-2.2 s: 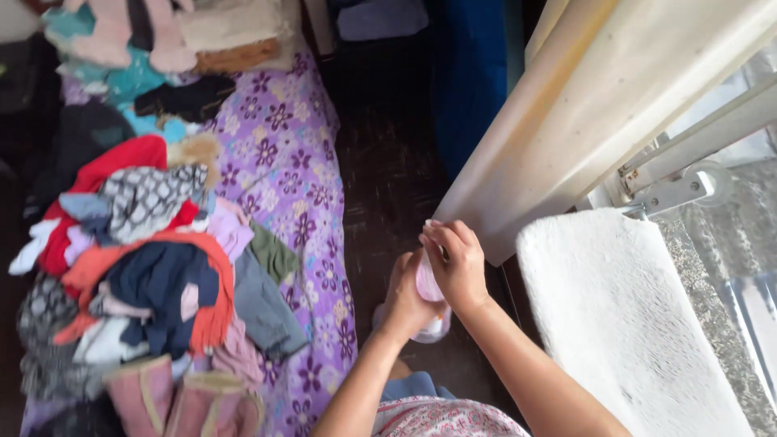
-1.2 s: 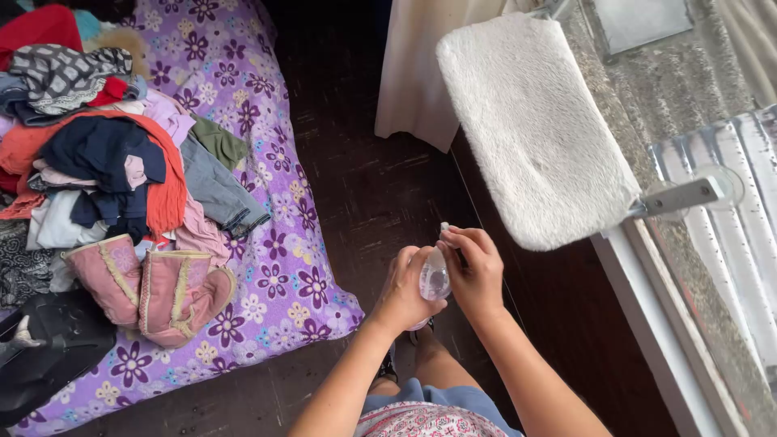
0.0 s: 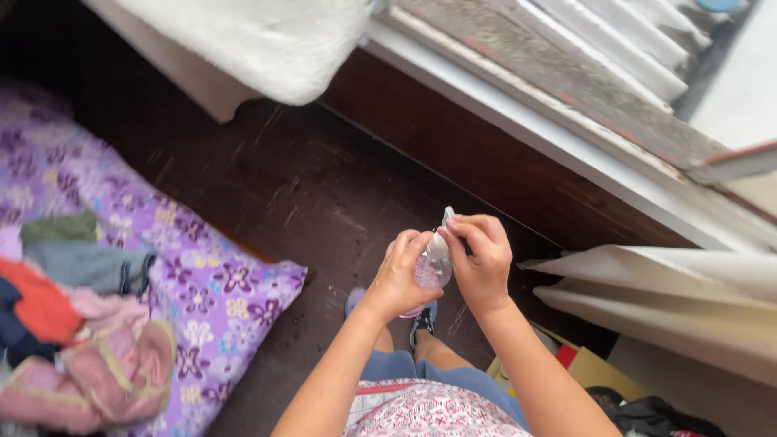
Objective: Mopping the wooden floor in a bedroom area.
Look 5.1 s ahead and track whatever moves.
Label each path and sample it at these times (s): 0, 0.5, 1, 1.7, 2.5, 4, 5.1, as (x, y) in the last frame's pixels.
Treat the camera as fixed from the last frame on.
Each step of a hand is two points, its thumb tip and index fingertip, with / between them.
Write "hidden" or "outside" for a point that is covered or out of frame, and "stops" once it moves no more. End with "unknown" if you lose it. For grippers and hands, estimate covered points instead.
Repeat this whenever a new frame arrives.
clear bottle of pink cleaner: (432, 267) (431, 340) (418, 427) outside outside outside outside
left hand: (438, 296)/(434, 235) (428, 365)/(450, 307) outside/(448, 396) outside outside outside outside
right hand: (439, 226)/(448, 223) (456, 310)/(464, 314) (452, 410)/(457, 418) outside outside outside outside

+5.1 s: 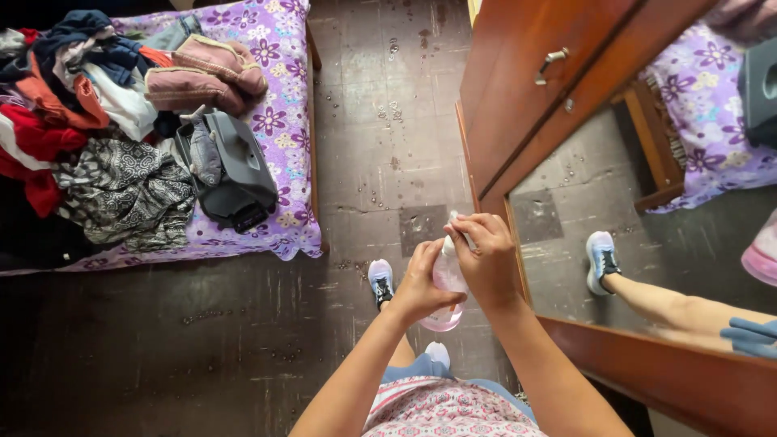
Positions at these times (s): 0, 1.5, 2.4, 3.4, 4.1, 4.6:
clear bottle of pink cleaner: (447, 284) outside outside outside outside outside
left hand: (466, 300)/(449, 241) outside outside outside outside outside
right hand: (445, 227)/(451, 227) outside outside outside outside outside

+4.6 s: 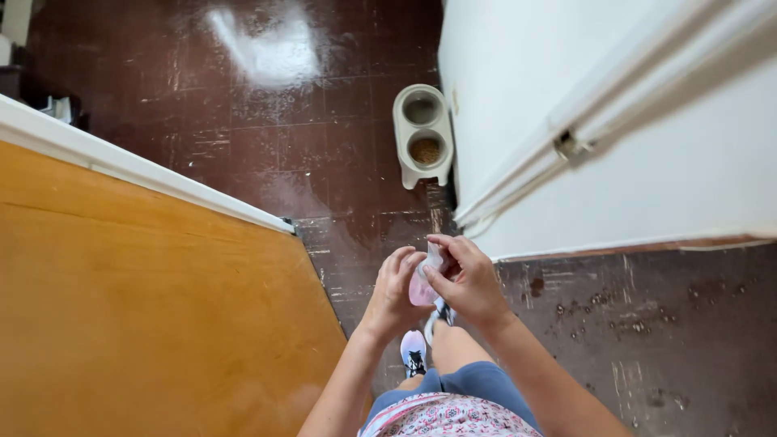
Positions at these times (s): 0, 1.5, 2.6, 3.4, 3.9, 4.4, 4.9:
clear bottle of pink cleaner: (424, 280) outside outside outside outside hidden hidden
left hand: (430, 309)/(426, 256) outside outside outside outside outside outside
right hand: (425, 269)/(429, 237) outside outside outside outside outside outside

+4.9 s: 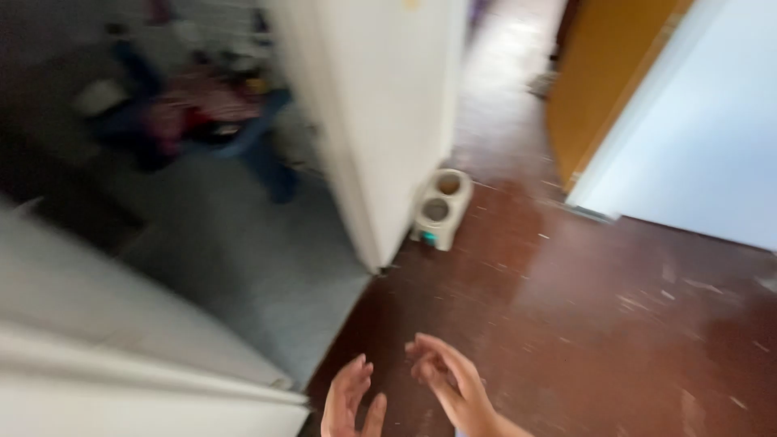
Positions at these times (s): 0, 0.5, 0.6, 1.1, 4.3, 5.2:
string mop with wooden handle: (543, 85) (543, 85) (543, 85) (543, 85) outside outside
left hand: (382, 397)/(362, 361) (501, 190)/(495, 163) (507, 145)/(503, 122) (565, 32)/(568, 12) outside outside
right hand: (424, 368)/(419, 335) (519, 172)/(518, 155) (522, 135)/(521, 121) (572, 38)/(575, 31) outside outside

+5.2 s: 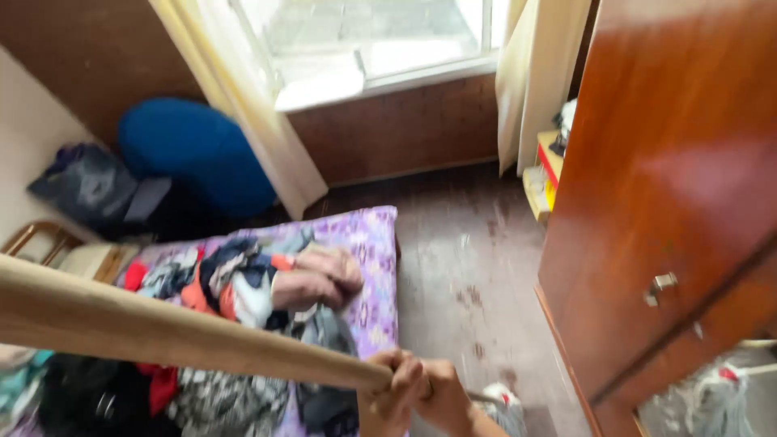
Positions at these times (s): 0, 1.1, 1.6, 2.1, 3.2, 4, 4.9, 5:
string mop with wooden handle: (407, 382) (349, 94) (301, 85) (251, 71) (169, 164) (157, 171) (159, 184) (165, 181)
left hand: (412, 358)/(409, 358) (349, 74)/(349, 79) (303, 76)/(303, 78) (250, 50)/(253, 52) (154, 135)/(158, 138) (130, 146)/(135, 147) (137, 164)/(136, 161) (146, 164)/(144, 162)
right hand: (400, 376)/(394, 371) (356, 113)/(355, 107) (301, 95)/(303, 98) (255, 92)/(258, 90) (178, 192)/(168, 188) (177, 196)/(179, 193) (179, 207)/(181, 201) (185, 199)/(186, 194)

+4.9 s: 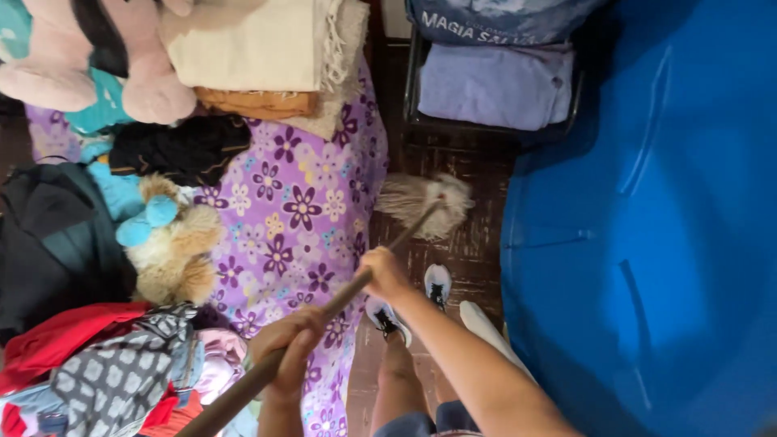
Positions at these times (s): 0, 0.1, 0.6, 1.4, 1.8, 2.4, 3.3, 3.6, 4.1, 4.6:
string mop with wooden handle: (364, 277) (382, 281) (330, 301) (324, 134) (401, 37) outside (207, 259) (149, 339) (184, 206) (340, 67)
blue printed tote bag: (498, 19) (498, 19) (498, 19) (498, 19) (498, 19) outside (283, 155) (222, 232) (212, 272) (212, 272)
left hand: (315, 332)/(311, 344) (346, 324)/(346, 327) (291, 359)/(278, 383) (341, 97)/(333, 122) (431, 16)/(421, 38) outside (211, 220)/(222, 234) (164, 294)/(173, 311) (212, 160)/(223, 196) (377, 53)/(373, 73)
right hand: (355, 271)/(363, 279) (387, 269)/(392, 277) (323, 278)/(337, 291) (353, 139)/(349, 132) outside outside (118, 140)/(92, 127) (186, 273)/(170, 261) (321, 175)/(311, 167) (467, 157)/(470, 154)

